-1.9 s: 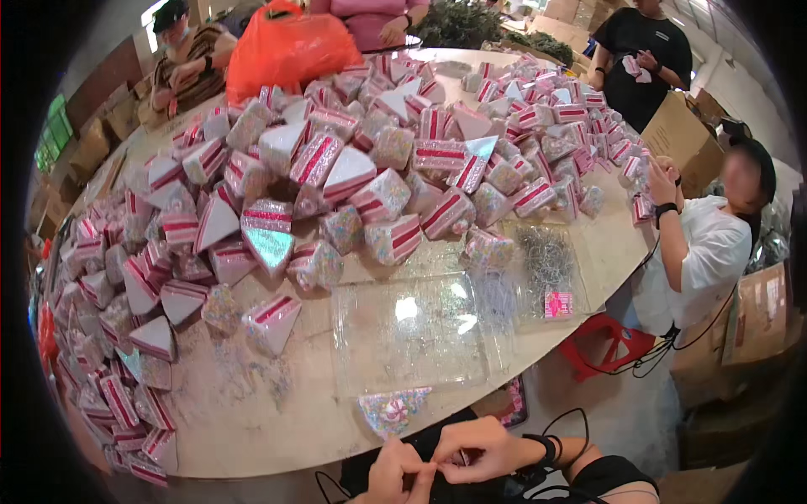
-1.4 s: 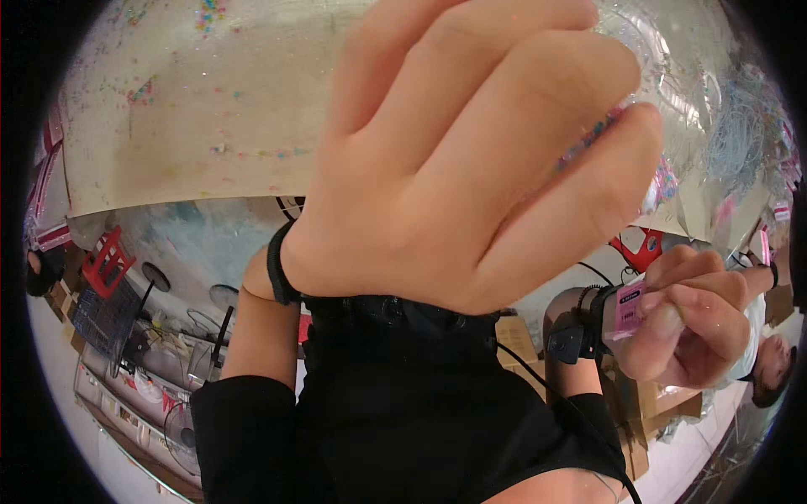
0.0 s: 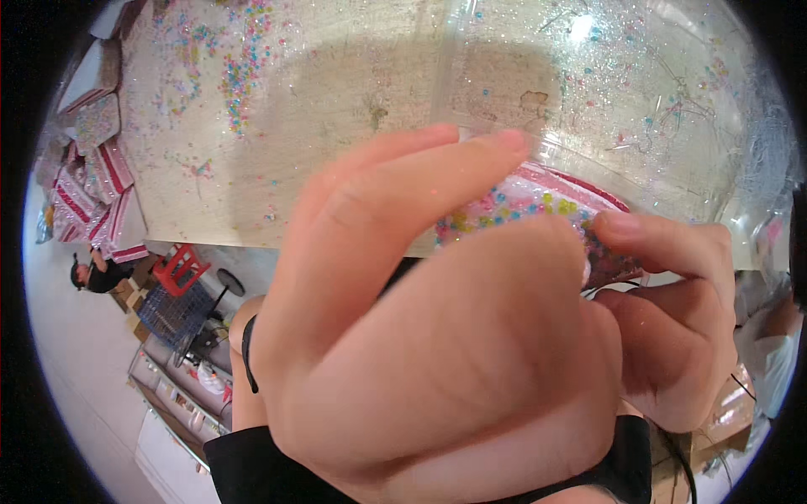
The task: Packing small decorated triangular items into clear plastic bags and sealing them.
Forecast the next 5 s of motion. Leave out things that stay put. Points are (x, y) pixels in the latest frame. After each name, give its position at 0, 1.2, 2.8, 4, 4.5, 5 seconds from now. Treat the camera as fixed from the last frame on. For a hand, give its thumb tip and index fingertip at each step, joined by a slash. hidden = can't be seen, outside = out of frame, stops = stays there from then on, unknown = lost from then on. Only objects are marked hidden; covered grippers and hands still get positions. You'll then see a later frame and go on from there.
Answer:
sprinkled cake slice ornament: (542, 212) (543, 225) (601, 264) hidden hidden hidden
left hand: (500, 295)/(557, 299) (518, 307)/(514, 314) (575, 283)/(529, 277) (468, 324)/(414, 281) (449, 269)/(434, 281) (467, 267)/(461, 274)
right hand: (528, 328)/(590, 300) (557, 278)/(601, 282) (596, 348)/(631, 267) unknown

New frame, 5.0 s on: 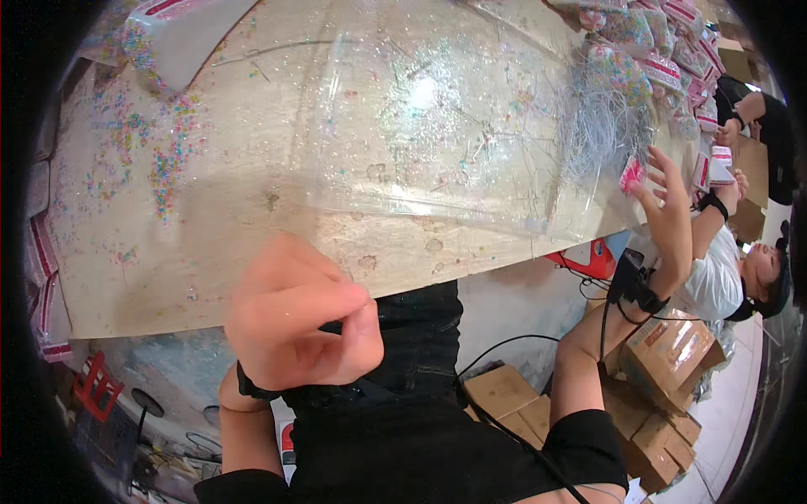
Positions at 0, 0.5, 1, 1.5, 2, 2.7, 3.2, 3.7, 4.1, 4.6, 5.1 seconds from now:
sprinkled cake slice ornament: (618, 73) (618, 73) (682, 82) (725, 121) (491, 248) (446, 348) (454, 306) (474, 254) (460, 247) (461, 253) (468, 251)
left hand: (365, 301)/(361, 296) (385, 262)/(382, 265) (394, 251)/(393, 251) (392, 262)/(394, 253) (429, 272)/(407, 149) (401, 342)/(393, 361) (409, 328)/(398, 339) (429, 280)/(432, 243) (418, 273)/(413, 237) (410, 272)/(403, 237) (413, 273)/(410, 236)
right hand: (636, 181)/(650, 147) (628, 103)/(622, 43) (675, 114)/(714, 87) (717, 175)/(746, 157) (531, 263)/(521, 174) (683, 94)/(695, 73) (526, 168)/(526, 143) (486, 133)/(482, 85) (510, 114)/(512, 103) (671, 202)/(666, 189) (639, 192)/(637, 182)

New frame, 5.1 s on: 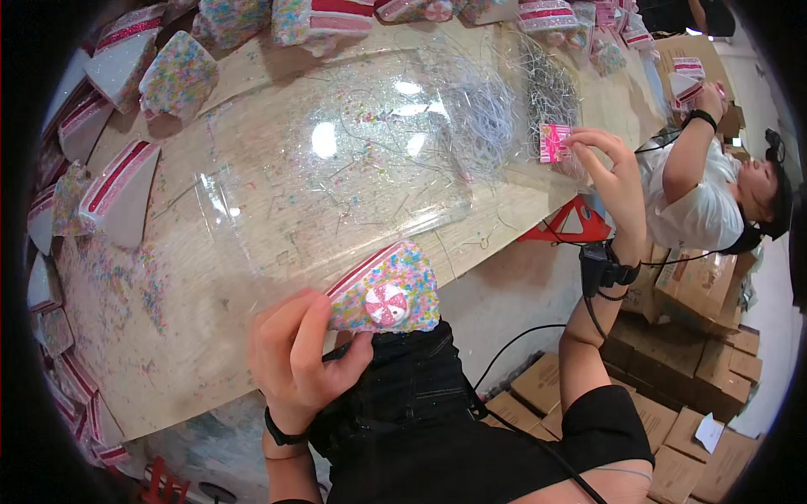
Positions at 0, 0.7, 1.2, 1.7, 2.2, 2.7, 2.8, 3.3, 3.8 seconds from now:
pink hang tag: (555, 142) (660, 136) (472, 254) (299, 344) (283, 342) (260, 393) (266, 417) (427, 470) (440, 417)
left hand: (359, 323)/(323, 302) (361, 319)/(329, 299) (364, 364)/(305, 355) (351, 368)/(323, 344) (323, 325)/(258, 323) (338, 336)/(292, 345) (347, 357)/(308, 375) (419, 457)/(404, 463) (395, 403)/(407, 384)
right hand: (580, 149)/(575, 139) (680, 166)/(684, 152) (502, 276)/(524, 291) (439, 304)/(469, 301) (464, 260)/(442, 254) (347, 334)/(332, 339) (339, 342)/(328, 345) (418, 429)/(409, 431) (421, 379)/(413, 377)

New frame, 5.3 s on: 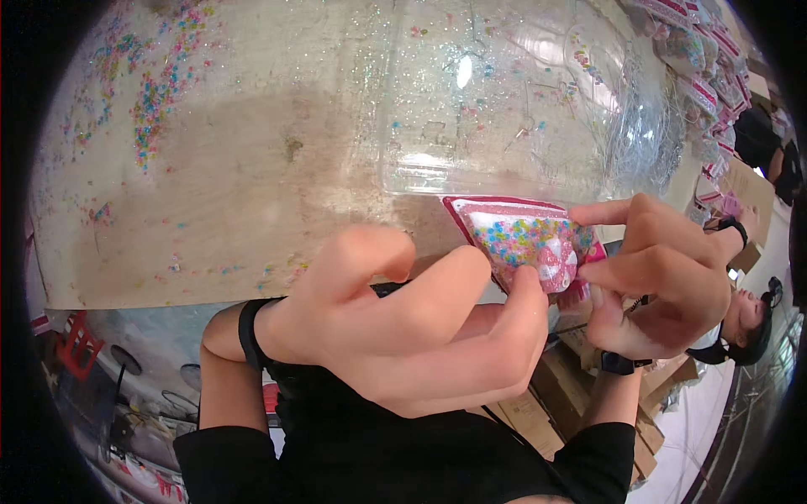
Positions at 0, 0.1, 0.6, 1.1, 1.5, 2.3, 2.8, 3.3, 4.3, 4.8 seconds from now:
sprinkled cake slice ornament: (527, 242) (527, 243) (535, 241) (542, 235) (532, 228) (773, 161) hidden hidden hidden hidden
pink hang tag: (588, 267) (593, 255) (606, 255) hidden hidden hidden hidden hidden hidden hidden
left hand: (476, 281)/(521, 300) (479, 286)/(524, 304) (495, 283)/(522, 302) (504, 268)/(533, 289) (502, 285)/(525, 289) (476, 263)/(519, 273) (466, 273)/(487, 292) (452, 245)/(482, 260) (433, 253)/(471, 268) (451, 246)/(499, 255)
right hand: (591, 288)/(594, 268) (593, 288)/(594, 270) (617, 293)/(610, 286) (610, 319)/(607, 276) (608, 298)/(612, 264) (778, 247)/(779, 243) (427, 330)/(400, 303) (429, 275)/(403, 262) (491, 346)/(499, 329) (706, 169)/(710, 161)

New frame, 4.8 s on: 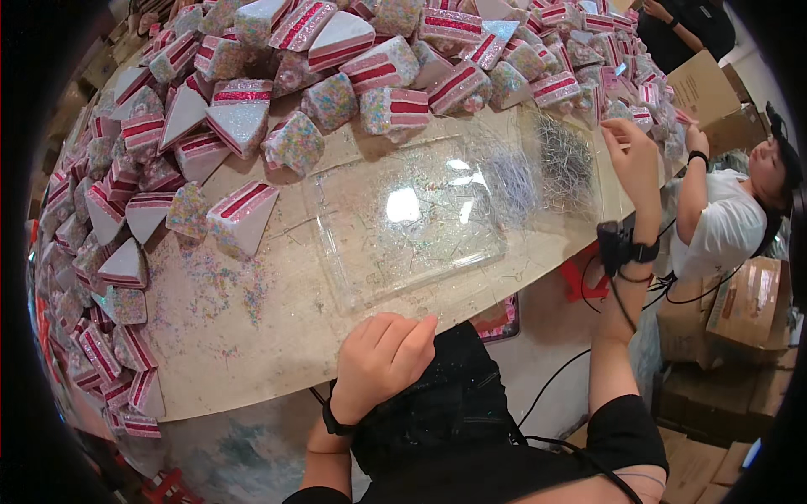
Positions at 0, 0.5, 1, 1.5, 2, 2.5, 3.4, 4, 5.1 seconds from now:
clear plastic tray: (403, 220) (403, 220) (403, 220) (403, 220) (398, 229) (381, 253) (409, 239) (404, 235) (366, 326)
bundle of white strings: (512, 179) (512, 179) (512, 179) (512, 179) (512, 179) (491, 178) (551, 83) (404, 239) (360, 327)
left hand: (426, 329)/(437, 318) (425, 332)/(436, 314) (423, 334)/(435, 318) (425, 336)/(435, 318) (402, 310)/(403, 283) (398, 321)/(409, 305) (420, 318)/(432, 300) (412, 308)/(371, 299) (359, 409)/(354, 411)
right hand: (614, 131)/(613, 121) (597, 111)/(588, 108) (596, 119)/(584, 107) (591, 126)/(588, 120) (617, 97)/(611, 84) (509, 202)/(474, 144) (584, 83)/(548, 38) (464, 176)/(433, 147) (474, 228)/(503, 172)

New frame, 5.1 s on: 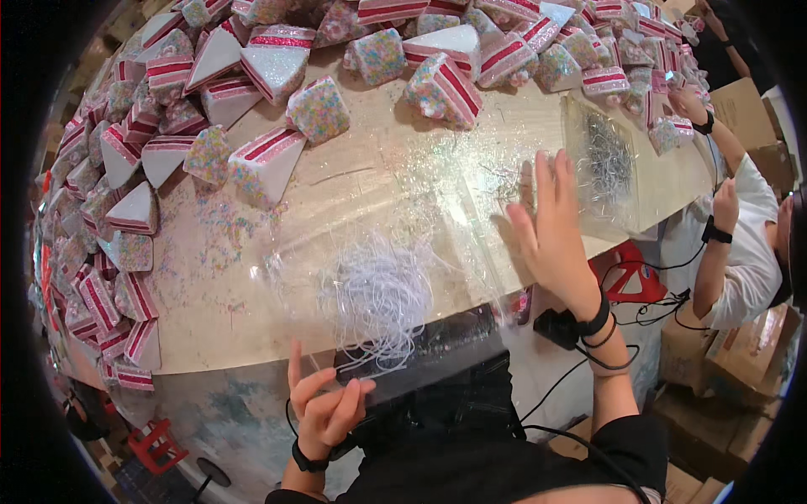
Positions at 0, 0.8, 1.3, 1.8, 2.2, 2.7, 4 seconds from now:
clear plastic tray: (385, 296) (470, 382) (456, 369) (463, 356) (454, 369) (471, 357) (489, 361)
bundle of white strings: (378, 296) (463, 394) (455, 364) (481, 338) (481, 339) (481, 340) (500, 358)
left hand: (364, 382)/(359, 384) (406, 429)/(397, 429) (404, 418)/(412, 409) (414, 391)/(412, 389) (413, 389)/(408, 389) (418, 385)/(409, 390) (431, 411)/(435, 405)
right hand: (509, 208)/(545, 156) (448, 330)/(437, 245) (468, 388)/(443, 310) (445, 257)/(430, 190) (482, 404)/(454, 352) (485, 270)/(490, 199) (553, 369)/(554, 347)

